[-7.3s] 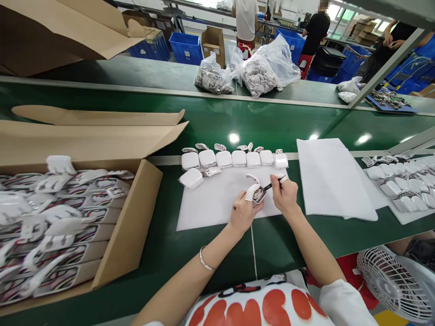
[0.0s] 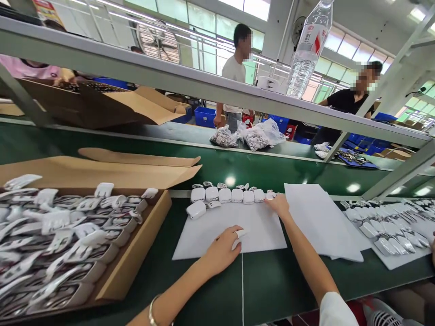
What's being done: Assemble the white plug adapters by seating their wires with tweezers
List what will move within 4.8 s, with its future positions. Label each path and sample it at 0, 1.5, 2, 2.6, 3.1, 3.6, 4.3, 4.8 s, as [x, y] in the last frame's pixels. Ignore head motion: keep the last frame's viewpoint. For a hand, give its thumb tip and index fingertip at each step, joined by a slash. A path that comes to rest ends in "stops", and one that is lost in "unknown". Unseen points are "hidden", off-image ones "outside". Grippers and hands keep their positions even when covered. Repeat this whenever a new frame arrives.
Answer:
black tweezers: hidden [275, 218] [269, 219] [270, 220] [273, 235] [269, 233] [271, 230] [269, 226]
white plug adapter with wires: [270, 197] [260, 215] [260, 218] stops
left hand: [239, 244]/[246, 241] [255, 231]/[256, 217] [256, 232]/[257, 218] [256, 231]/[259, 221] [256, 232]/[255, 223] [257, 231]/[258, 223] [257, 232]/[257, 231] [257, 233]/[255, 235]
right hand: [266, 201]/[274, 199] [284, 211]/[275, 218] [271, 214]/[264, 222] [275, 213]/[269, 222] [261, 222]/[265, 223] [258, 222]/[262, 224] [261, 218]/[260, 223] [259, 216]/[264, 222]

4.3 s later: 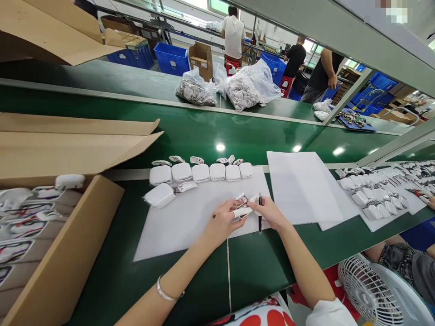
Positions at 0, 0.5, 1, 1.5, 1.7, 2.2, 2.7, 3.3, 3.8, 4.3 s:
black tweezers: [260, 213] [258, 208] [264, 196] [260, 203] [258, 205] [265, 204] [259, 207] [259, 204] [257, 205] [256, 207]
right hand: [248, 201]/[248, 204] [246, 198]/[253, 202] [273, 196]/[264, 192] [264, 203]/[258, 202] [260, 203]/[254, 203] [270, 203]/[264, 204] [266, 207]/[260, 207] [266, 205]/[259, 204] [265, 206]/[258, 205] [263, 209]/[257, 208]

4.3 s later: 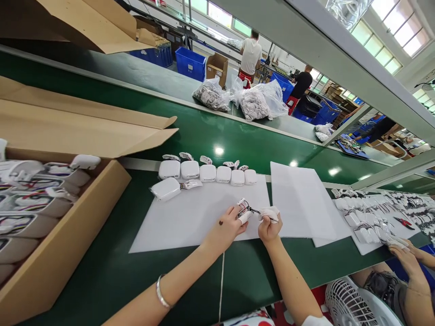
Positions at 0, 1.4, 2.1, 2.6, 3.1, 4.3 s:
black tweezers: [259, 214] [259, 209] [261, 206] [257, 204] [274, 207] [276, 208]
right hand: [266, 217]/[259, 215] [261, 207]/[256, 207] [267, 202]/[259, 205] [260, 199]/[255, 207] [278, 205]/[267, 208] [282, 207]/[271, 208]

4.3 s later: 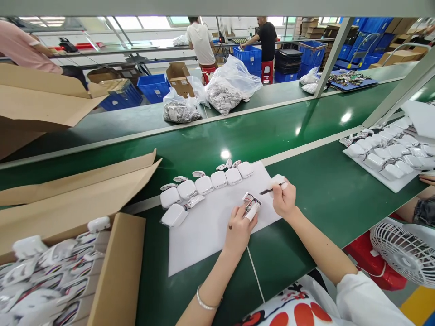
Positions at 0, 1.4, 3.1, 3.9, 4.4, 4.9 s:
black tweezers: [269, 190] [261, 195] [280, 189] [272, 198] [270, 200] [268, 202]
white plug adapter with wires: [251, 206] [251, 207] [86, 311] hidden hidden hidden
white plug adapter with wires: [245, 169] [245, 169] [245, 169] [250, 170] [248, 188] [244, 214]
left hand: [255, 213]/[258, 205] [256, 215]/[245, 196] [86, 324]/[110, 305] [259, 176]/[251, 173] unknown
right hand: [273, 187]/[266, 192] [262, 192]/[261, 201] [282, 184]/[279, 188] [266, 183]/[269, 194] unknown

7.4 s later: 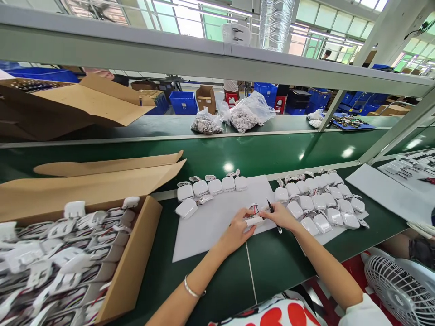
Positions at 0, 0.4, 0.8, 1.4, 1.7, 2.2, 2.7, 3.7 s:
black tweezers: [274, 216] [275, 215] [273, 202] [273, 216] [271, 217] [270, 208] [268, 210] [274, 206]
right hand: [259, 214]/[261, 215] [260, 214]/[261, 214] [275, 193]/[272, 203] [276, 212]/[273, 221] [271, 215]/[269, 224] [271, 205]/[271, 215] [269, 206]/[273, 218] [274, 200]/[274, 213]

